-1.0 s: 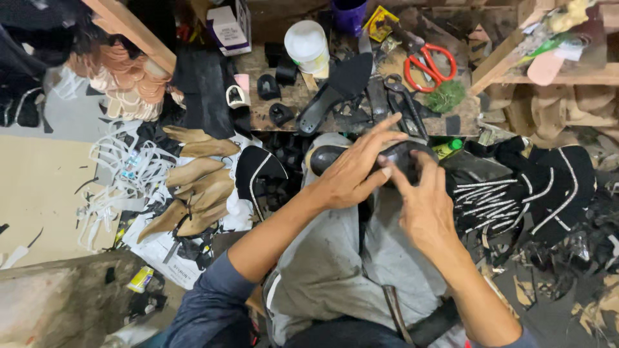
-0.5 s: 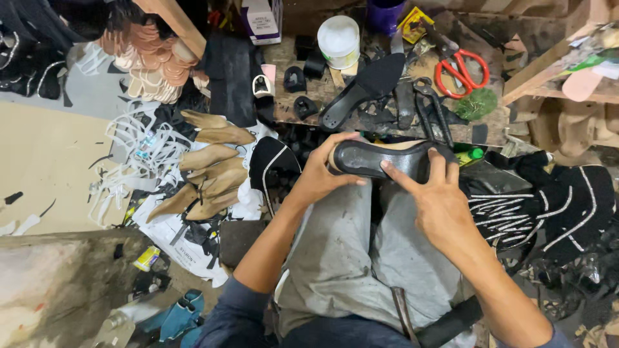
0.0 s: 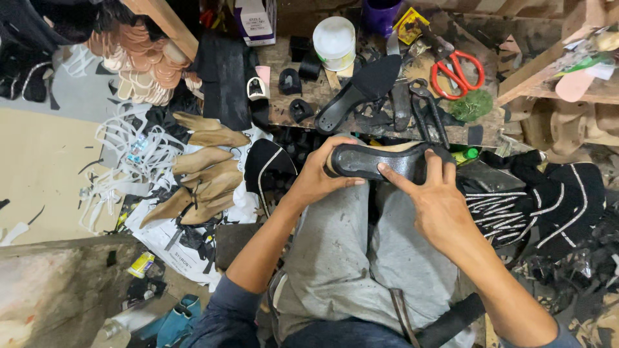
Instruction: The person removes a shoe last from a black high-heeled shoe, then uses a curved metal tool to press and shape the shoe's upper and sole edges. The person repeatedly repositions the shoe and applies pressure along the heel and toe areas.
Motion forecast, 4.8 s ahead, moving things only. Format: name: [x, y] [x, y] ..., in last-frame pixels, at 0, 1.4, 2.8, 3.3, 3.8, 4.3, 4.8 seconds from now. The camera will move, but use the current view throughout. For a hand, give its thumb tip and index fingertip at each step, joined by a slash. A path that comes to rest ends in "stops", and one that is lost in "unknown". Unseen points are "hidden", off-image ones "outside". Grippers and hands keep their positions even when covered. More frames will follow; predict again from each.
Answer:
right hand: [428, 209]/[384, 168] [476, 105]/[480, 95] [366, 110]/[366, 106] [371, 103]/[369, 96] [361, 112]/[356, 109] [372, 114]/[365, 106] [368, 145]/[369, 141]

